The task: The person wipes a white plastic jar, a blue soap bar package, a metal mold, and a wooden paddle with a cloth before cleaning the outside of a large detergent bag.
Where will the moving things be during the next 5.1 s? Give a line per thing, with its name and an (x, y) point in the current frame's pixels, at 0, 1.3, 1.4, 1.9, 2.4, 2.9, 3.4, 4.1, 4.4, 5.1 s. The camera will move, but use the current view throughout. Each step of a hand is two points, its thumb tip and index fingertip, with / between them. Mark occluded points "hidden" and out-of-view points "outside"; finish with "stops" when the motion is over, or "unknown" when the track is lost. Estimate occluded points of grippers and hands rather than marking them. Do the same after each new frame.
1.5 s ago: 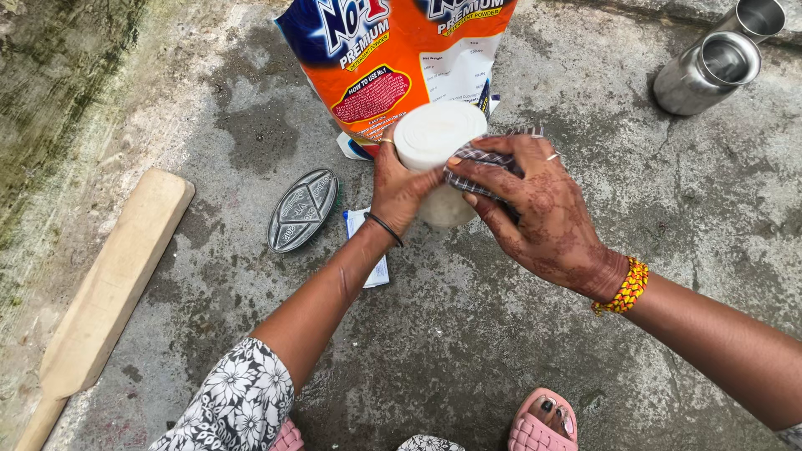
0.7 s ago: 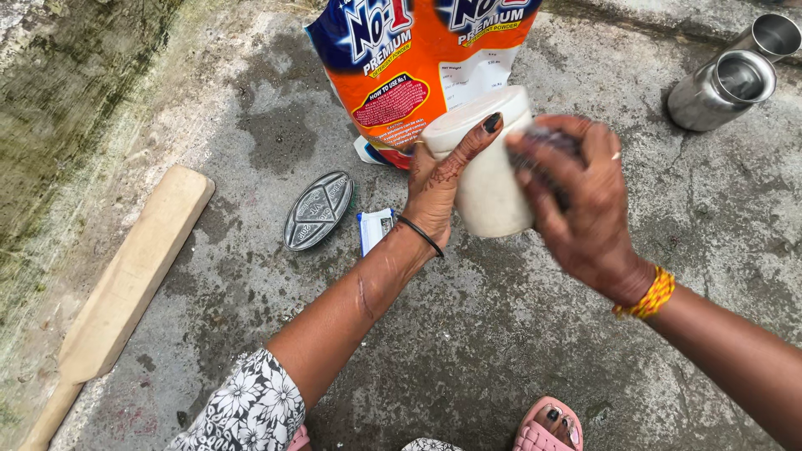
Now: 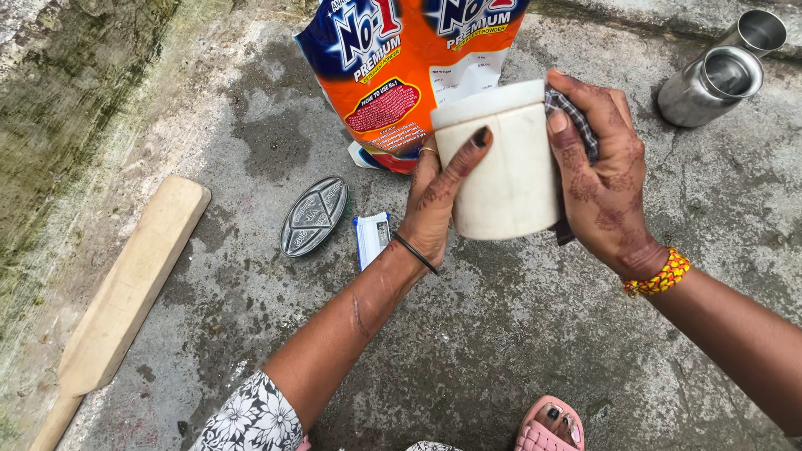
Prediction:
white plastic jar: (499, 160) (493, 177) (493, 178) (490, 182) (508, 157) (501, 166) (490, 166) (496, 164) (492, 167) (490, 174)
checkered cloth: (571, 138) (565, 127) (560, 128) (555, 140) (572, 149) (570, 139) (557, 156) (570, 141) (569, 133) (561, 141)
left hand: (480, 143)/(471, 112) (499, 148)/(463, 120) (464, 138)/(464, 113) (480, 140)/(461, 119) (473, 141)/(471, 112) (468, 147)/(451, 114) (471, 143)/(466, 117) (464, 127)/(454, 111) (460, 128)/(466, 105) (480, 155)/(464, 122)
right hand: (551, 116)/(548, 73) (523, 156)/(510, 110) (519, 177)/(506, 137) (515, 188)/(504, 141) (556, 153)/(546, 115) (515, 180)/(505, 140) (498, 196)/(480, 165) (540, 127)/(531, 84) (510, 176)/(498, 133) (520, 180)/(508, 132)

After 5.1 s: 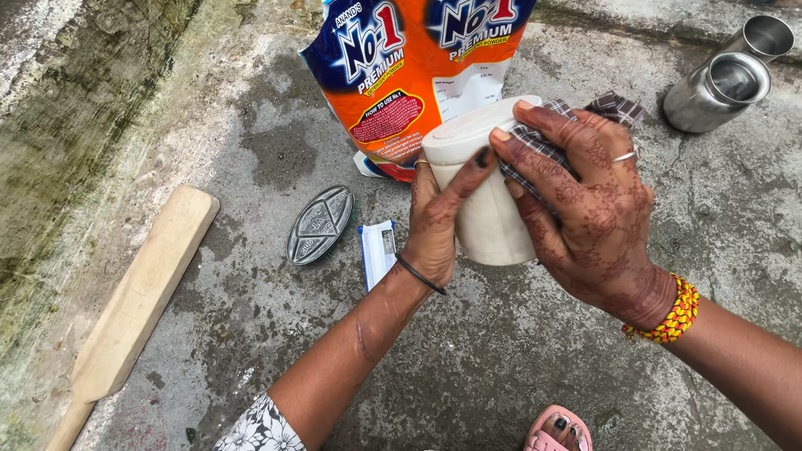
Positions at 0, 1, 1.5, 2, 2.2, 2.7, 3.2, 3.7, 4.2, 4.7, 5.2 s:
white plastic jar: (490, 183) (494, 200) (499, 205) (511, 196) (496, 202) (501, 199) (501, 198) (516, 188) (512, 188) (510, 194) (482, 172)
checkered cloth: (558, 150) (563, 174) (571, 167) (578, 150) (567, 144) (573, 155) (579, 163) (595, 153) (592, 153) (592, 155) (578, 207)
left hand: (478, 165)/(463, 131) (457, 166)/(464, 135) (470, 171)/(468, 134) (491, 171)/(480, 133) (483, 170)/(471, 133) (495, 170)/(481, 127) (473, 154)/(477, 123) (482, 156)/(485, 127) (489, 157)/(474, 124) (486, 153)/(493, 128) (463, 136)/(443, 124)
right hand: (518, 190)/(505, 142) (543, 167)/(532, 120) (550, 161)/(539, 115) (558, 141)/(548, 87) (517, 174)/(508, 129) (553, 158)/(543, 105) (554, 163)/(544, 112) (568, 149)/(562, 100) (557, 164)/(546, 119) (570, 148)/(556, 101) (499, 265)/(467, 248)

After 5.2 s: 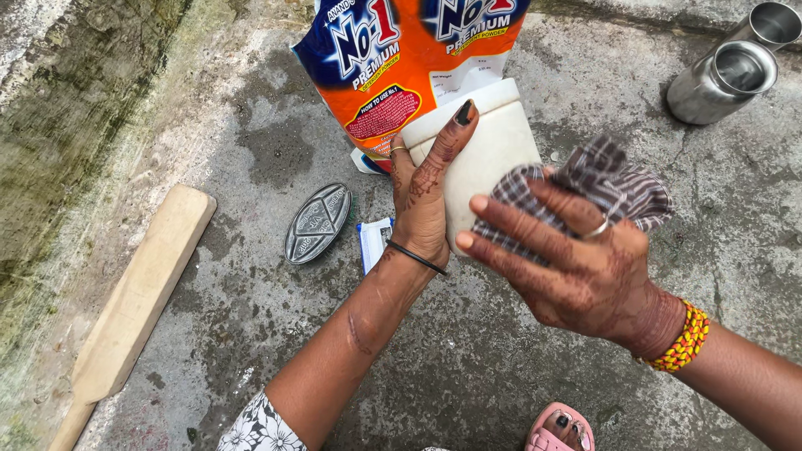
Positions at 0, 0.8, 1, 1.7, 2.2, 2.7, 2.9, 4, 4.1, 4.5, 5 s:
white plastic jar: (479, 163) (465, 156) (463, 155) (469, 147) (471, 139) (466, 149) (465, 137) (478, 136) (489, 139) (522, 185) (532, 214)
checkered cloth: (576, 198) (608, 167) (624, 151) (619, 147) (604, 162) (587, 169) (581, 173) (620, 129) (658, 103) (613, 183) (565, 156)
left hand: (459, 126)/(439, 114) (426, 114)/(440, 102) (422, 112)/(434, 101) (409, 103)/(442, 91) (406, 95)/(442, 83) (391, 96)/(469, 82) (378, 79)/(448, 65) (384, 82)/(460, 67) (402, 85)/(480, 71) (548, 237)/(500, 92) (561, 300)/(552, 207)
right hand: (496, 257)/(463, 240) (566, 218)/(547, 206) (575, 199)/(579, 163) (592, 182)/(583, 160) (555, 215)/(536, 203) (527, 235)/(494, 234) (548, 239)/(519, 232) (607, 135)/(592, 104) (670, 100)/(680, 42) (575, 144)/(564, 111) (511, 243)/(474, 199)

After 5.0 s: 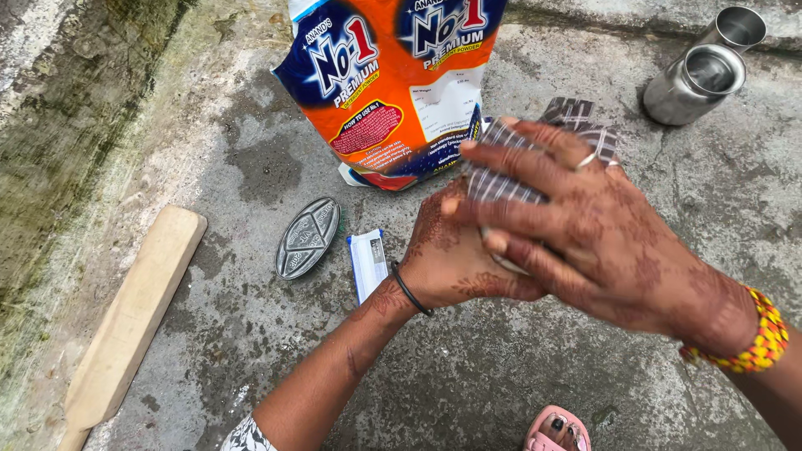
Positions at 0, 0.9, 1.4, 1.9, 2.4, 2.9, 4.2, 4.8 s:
white plastic jar: (514, 219) (518, 231) (533, 238) (527, 216) (529, 215) (527, 213) (551, 250) (545, 250)
checkered cloth: (536, 163) (560, 219) (552, 240) (553, 226) (564, 222) (565, 227) (599, 203) (587, 207)
left hand: (545, 300)/(533, 212) (543, 306)/(505, 150) (543, 328)/(518, 154) (552, 312)/(508, 132) (554, 298)/(503, 119) (555, 307)/(515, 118) (559, 336)/(538, 147) (572, 327)/(515, 122)
right hand: (491, 246)/(455, 206) (560, 276)/(548, 205) (505, 287)/(514, 253) (503, 271)/(511, 234) (520, 259)/(527, 218) (506, 282)/(512, 241) (580, 223)/(573, 176) (555, 257)/(532, 198)

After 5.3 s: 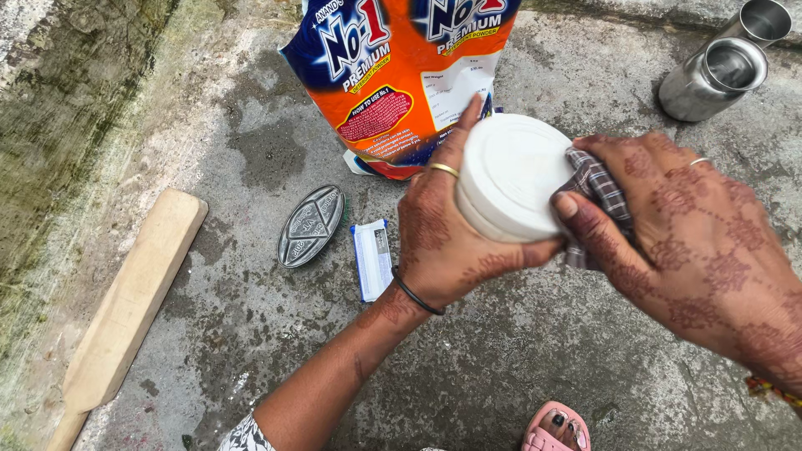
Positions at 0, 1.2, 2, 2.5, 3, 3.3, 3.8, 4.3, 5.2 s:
white plastic jar: (516, 185) (475, 209) (448, 262) (469, 259) stops
checkered cloth: (597, 198) (542, 222) (468, 254) (436, 263) (401, 274) (380, 260) (398, 268) (398, 297) (381, 299)
left hand: (561, 254)/(467, 106) (489, 198)/(436, 150) (456, 300)/(440, 220) (380, 289)/(382, 227) (379, 300)/(356, 223) (370, 300)/(354, 223) (367, 299)/(361, 226) (368, 300)/(357, 232) (362, 306)/(359, 258)
right hand: (577, 210)/(596, 156) (528, 230)/(521, 180) (450, 278)/(434, 244) (420, 285)/(406, 255) (385, 293)/(372, 274) (378, 259)/(365, 246) (384, 285)/(366, 272) (393, 312)/(376, 291) (379, 294)/(361, 277)

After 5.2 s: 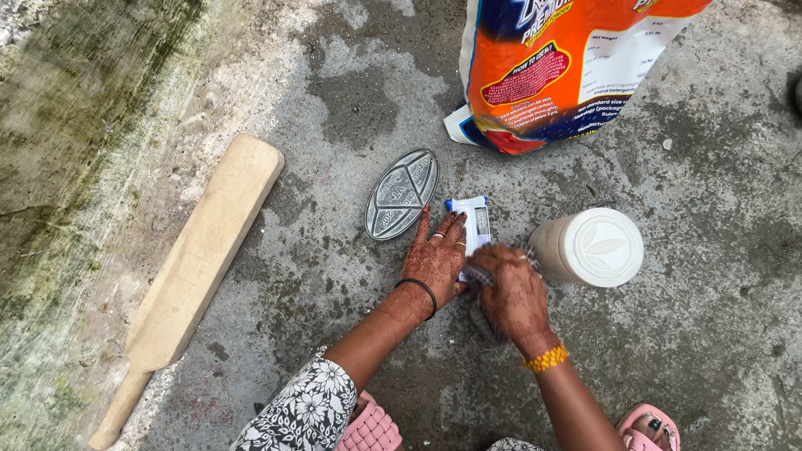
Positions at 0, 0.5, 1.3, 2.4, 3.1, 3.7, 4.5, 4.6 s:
checkered cloth: (491, 286) (488, 297) (505, 293) (473, 258) (482, 259) (473, 271) (504, 302) (499, 308)
blue and white soap bar package: (470, 238) (472, 237) (476, 254) (452, 241) stops
left hand: (459, 289)/(458, 236) (465, 242)/(447, 211) (465, 283)/(463, 247) (448, 272)/(428, 227) (444, 272)/(425, 229) (442, 271)/(436, 230) (463, 258)/(462, 220) (461, 257)/(460, 218)
right hand: (489, 280)/(469, 259) (494, 274)/(488, 244) (502, 264)/(512, 236) (471, 254)/(450, 229) (476, 259)/(463, 232) (475, 263)/(456, 234) (500, 271)/(491, 240) (497, 283)/(484, 255)

